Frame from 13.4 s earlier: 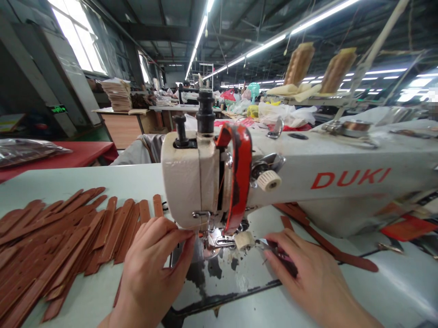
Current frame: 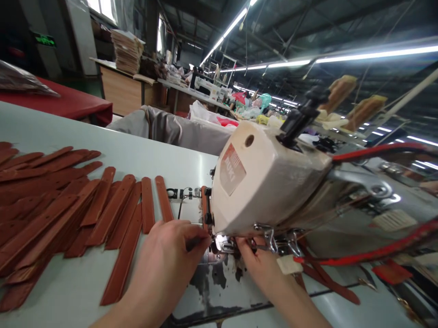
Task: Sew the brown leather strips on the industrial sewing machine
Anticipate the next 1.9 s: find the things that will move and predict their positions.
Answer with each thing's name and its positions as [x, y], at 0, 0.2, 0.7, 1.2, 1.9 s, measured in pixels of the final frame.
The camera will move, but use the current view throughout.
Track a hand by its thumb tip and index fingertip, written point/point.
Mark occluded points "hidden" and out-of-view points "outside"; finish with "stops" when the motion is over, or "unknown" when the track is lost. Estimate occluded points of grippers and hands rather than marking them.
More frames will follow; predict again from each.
small thread snips: [252, 244] [250, 245] [251, 246] [251, 246] [233, 250]
right hand: [240, 236]/[233, 253] [241, 238]/[233, 256] [238, 240]/[230, 245] [236, 247]/[230, 249] [229, 246]/[218, 243]

